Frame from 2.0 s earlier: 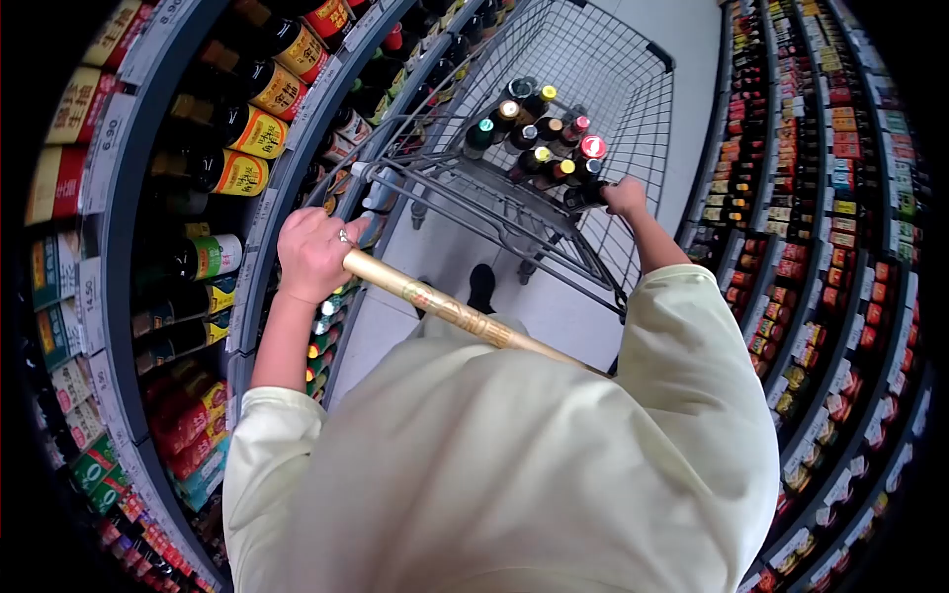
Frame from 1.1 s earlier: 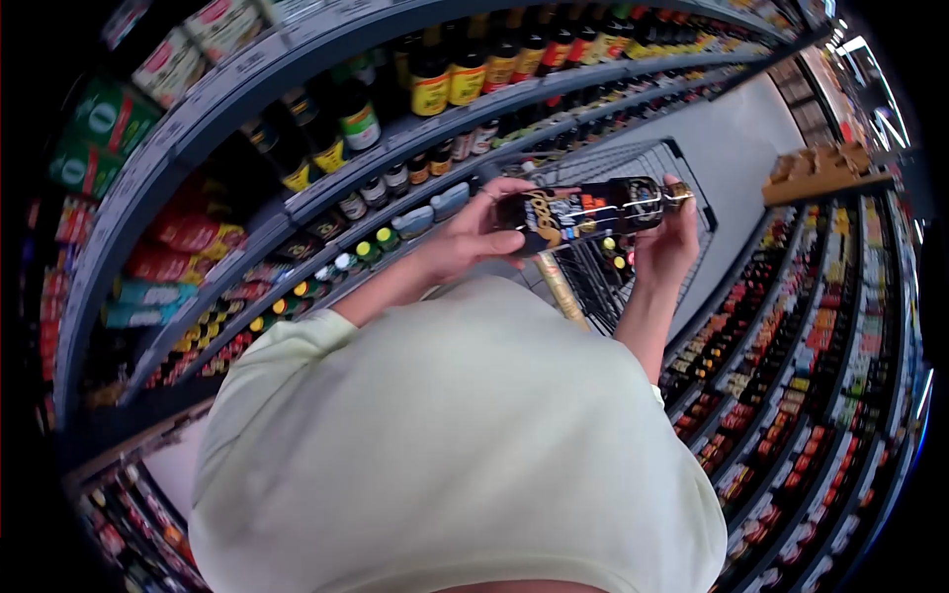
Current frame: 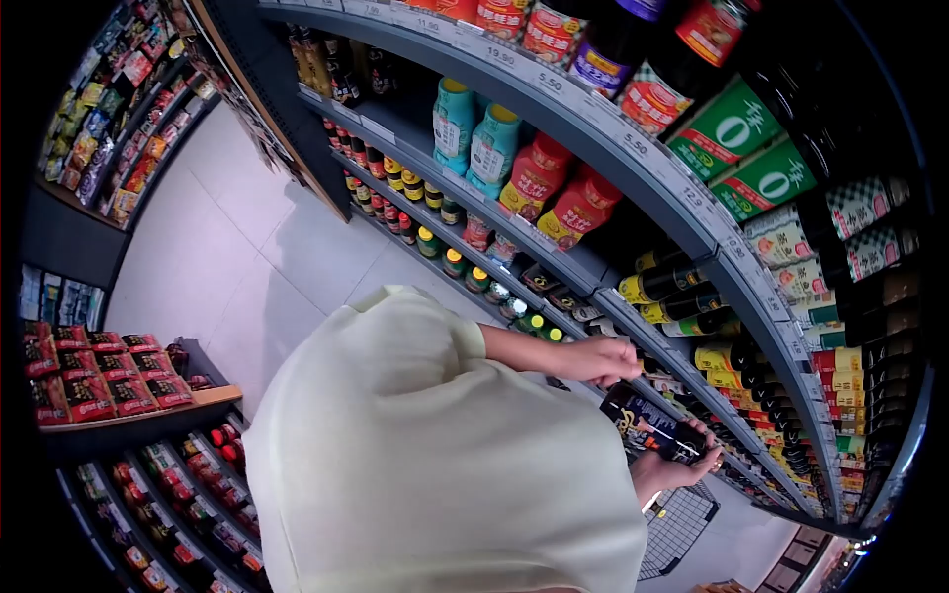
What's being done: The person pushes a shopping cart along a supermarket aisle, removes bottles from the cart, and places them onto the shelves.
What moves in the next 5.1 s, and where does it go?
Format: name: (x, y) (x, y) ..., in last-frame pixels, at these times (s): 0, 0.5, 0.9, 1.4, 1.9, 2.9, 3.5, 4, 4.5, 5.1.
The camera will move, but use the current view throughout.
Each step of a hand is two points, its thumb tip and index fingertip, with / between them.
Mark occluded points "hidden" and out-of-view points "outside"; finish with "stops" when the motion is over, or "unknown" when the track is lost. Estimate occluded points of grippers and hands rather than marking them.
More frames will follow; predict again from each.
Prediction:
wire shopping cart with gold handle: (675, 522) (675, 522) (675, 522) (675, 522) (675, 522) (675, 522) (675, 522) (675, 522) (675, 522) (629, 521)
black-label bottle with gold cap: (655, 425) (537, 415) (439, 391) (368, 154) (358, 80) (365, 86) (365, 88) (365, 88) (365, 88) hidden
left hand: (635, 376)/(626, 377) (457, 398)/(489, 375) (362, 389)/(414, 344) (321, 181)/(338, 134) (333, 129)/(341, 96) (340, 147)/(353, 116) (332, 208)/(348, 206) (338, 270)/(346, 272) (400, 387)/(415, 388) (570, 447)/(602, 462)
right hand: (721, 451)/(710, 436) (599, 447)/(586, 425) (472, 428)/(459, 400) (344, 116)/(364, 111) (341, 61)/(362, 55) (345, 58)/(375, 56) (391, 282)/(398, 286) (384, 407)/(389, 411) (378, 509)/(384, 514) (557, 590)/outside

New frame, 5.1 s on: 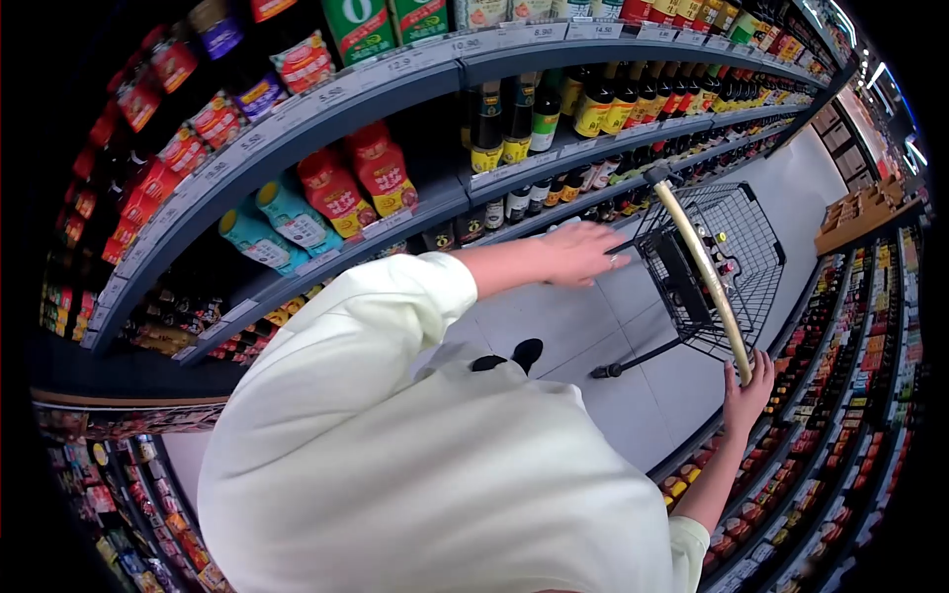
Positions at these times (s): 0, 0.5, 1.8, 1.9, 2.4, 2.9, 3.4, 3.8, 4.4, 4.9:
wire shopping cart with gold handle: (712, 270) (724, 254) (744, 258) (745, 264) (749, 270) (745, 259) (734, 249) (739, 248) (746, 254) (748, 251)
left hand: (589, 285)/(620, 263) (671, 247)/(681, 227) (704, 238)/(711, 234) (713, 238)/(718, 234) (718, 242)/(722, 236) (703, 238)/(708, 233) (685, 231)/(692, 227) (685, 230)/(695, 230) (697, 230)/(699, 227) (699, 232)/(700, 227)
right hand: (734, 365)/(760, 352) (729, 353)/(737, 349) (757, 352)/(765, 337) (759, 350)/(767, 337) (761, 345)/(768, 340) (752, 349)/(758, 341) (741, 348)/(746, 344) (742, 349)/(748, 345) (747, 349)/(752, 345) (773, 312)/(776, 300)

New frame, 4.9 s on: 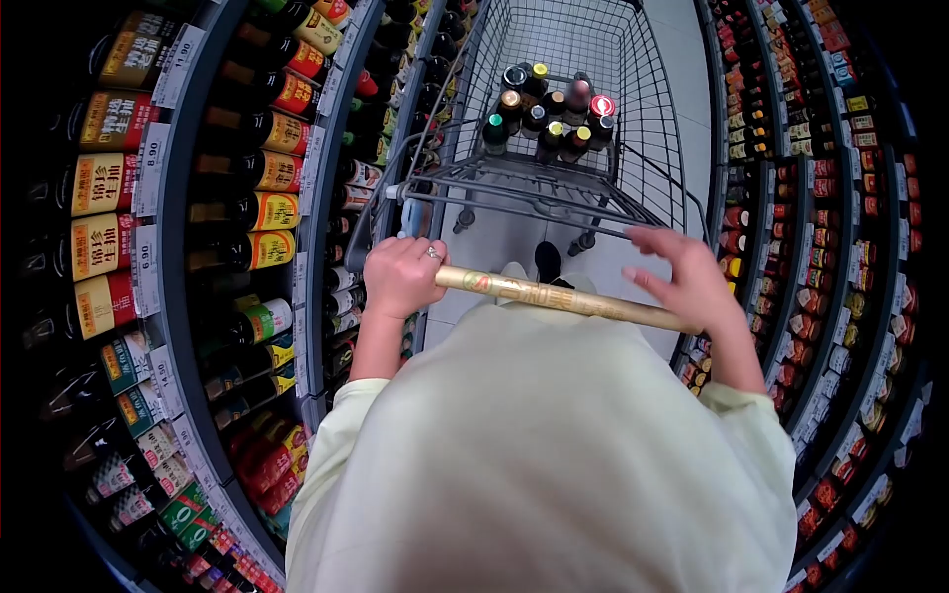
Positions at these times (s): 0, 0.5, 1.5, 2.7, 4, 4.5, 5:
wire shopping cart with gold handle: (549, 141) (540, 132) (521, 121) (500, 117) stops
green-and-white-label bottle with green cap: (495, 132) (495, 132) (492, 118) (360, 303) (263, 356) (237, 329) (232, 355)
left hand: (442, 257)/(433, 259) (443, 258)/(432, 259) (437, 273)/(429, 262) (394, 357)/(333, 353) (305, 384)/(287, 352) (277, 321)/(279, 308) (280, 305)/(282, 290)
right hand: (631, 275)/(631, 232) (547, 136)/(550, 128) (495, 110)/(505, 95) (410, 98)/(393, 134) (200, 311)/(216, 292) (214, 343)/(202, 325) (220, 335)/(213, 318)

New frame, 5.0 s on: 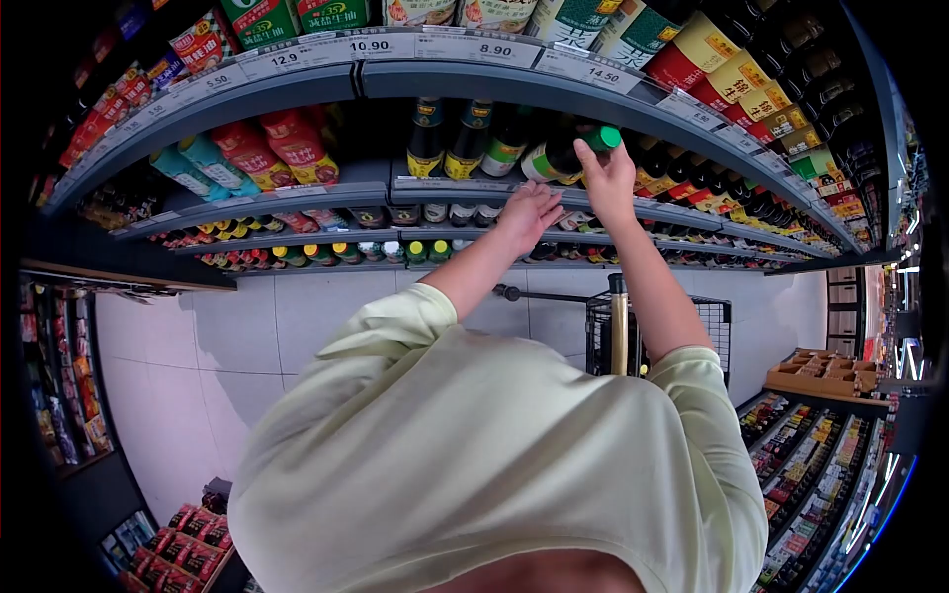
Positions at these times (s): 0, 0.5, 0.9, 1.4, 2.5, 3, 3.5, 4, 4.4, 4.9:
wire shopping cart with gold handle: (652, 334) (652, 334) (652, 334) (652, 334) (652, 334) (652, 334) (655, 369) (658, 371) (669, 373) (677, 381)
green-and-white-label bottle with green cap: (560, 157) (547, 154) (551, 155) (537, 163) (552, 155) stops
left hand: (547, 188)/(542, 179) (538, 205)/(524, 197) (509, 237)/(512, 227) (480, 273)/(484, 262) (498, 285)/(499, 274) (595, 324)/(608, 292) (629, 348)/(631, 327) (625, 339)/(626, 327) (639, 344)/(640, 335) (655, 349)/(659, 338)
right hand: (576, 142)/(586, 133) (559, 122)/(570, 107) (586, 120)/(597, 108) (511, 100)/(527, 89) (580, 239)/(593, 211) (658, 450)/(679, 434) (604, 504)/(613, 497) (603, 504)/(604, 497) (616, 503)/(620, 494) (637, 498)/(649, 492)

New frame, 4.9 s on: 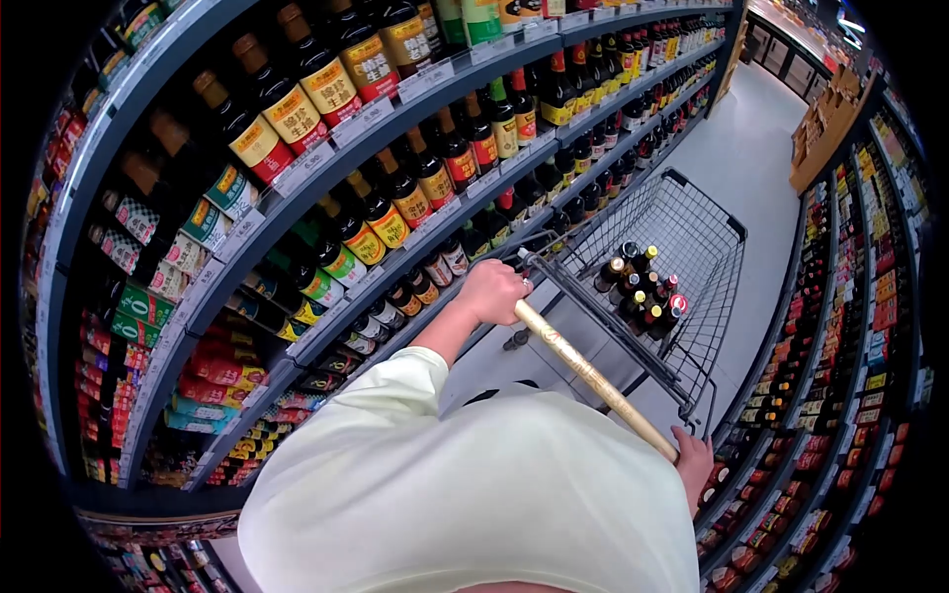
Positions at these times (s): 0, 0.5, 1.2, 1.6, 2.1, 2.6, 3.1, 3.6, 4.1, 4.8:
wire shopping cart with gold handle: (641, 296) (650, 286) (656, 238) (660, 221) (670, 214) (681, 209) (686, 196) (683, 191) (686, 188) (686, 197)
left hand: (524, 308)/(516, 297) (545, 290)/(536, 281) (566, 241)/(560, 237) (570, 220)/(574, 218) (591, 205)/(589, 201) (601, 195)/(601, 191) (609, 186)/(605, 184) (613, 183)/(608, 179) (614, 184)/(613, 176) (624, 177)/(618, 172)
right hand: (653, 452)/(675, 432) (673, 438)/(689, 413) (694, 384)/(704, 366) (705, 356)/(713, 341) (719, 338)/(726, 321) (729, 320)/(733, 303) (731, 314)/(737, 299) (733, 306)/(740, 291) (739, 282)/(742, 273) (742, 293)/(747, 276)

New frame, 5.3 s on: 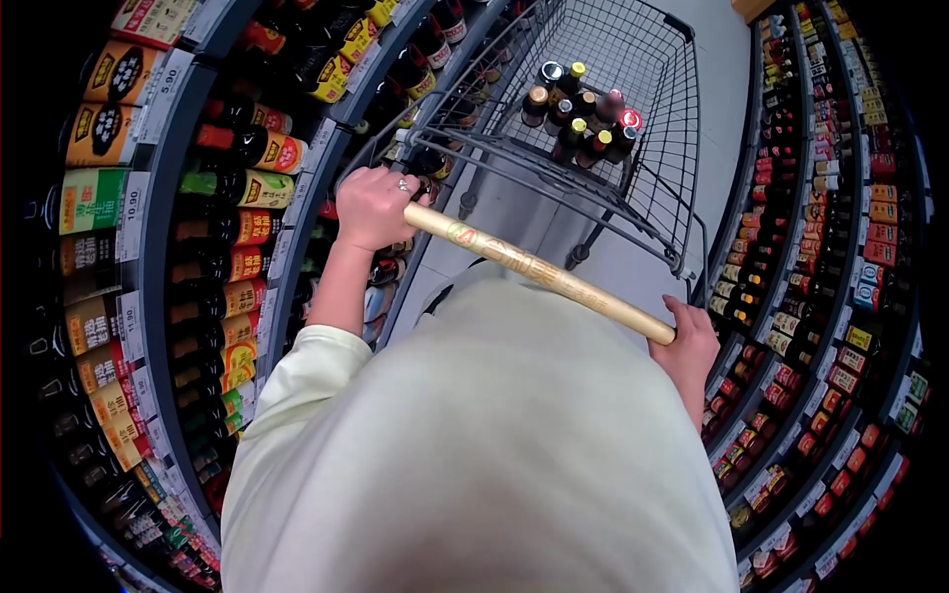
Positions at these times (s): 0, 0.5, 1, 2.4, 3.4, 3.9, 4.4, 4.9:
wire shopping cart with gold handle: (575, 141) (592, 134) (603, 127) (497, 133) (555, 117) (561, 122) (402, 196) (402, 196)
orange-label bottle with red cap: (624, 132) (624, 132) (624, 132) (624, 132) (624, 132) (660, 131) (496, 121) (375, 152)
left hand: (424, 199)/(410, 196) (436, 192)/(421, 192) (441, 192)/(428, 191) (404, 223)/(392, 222) (406, 217)/(395, 224) (411, 255)/(423, 202) (321, 257)/(353, 182) (301, 320)/(272, 254)
right hand: (656, 330)/(669, 301) (665, 323)/(678, 294) (672, 319)/(684, 290) (692, 210)/(695, 201) (605, 159)/(613, 155) (767, 131)/(754, 110) (564, 4)/outside (291, 74)/(302, 67)

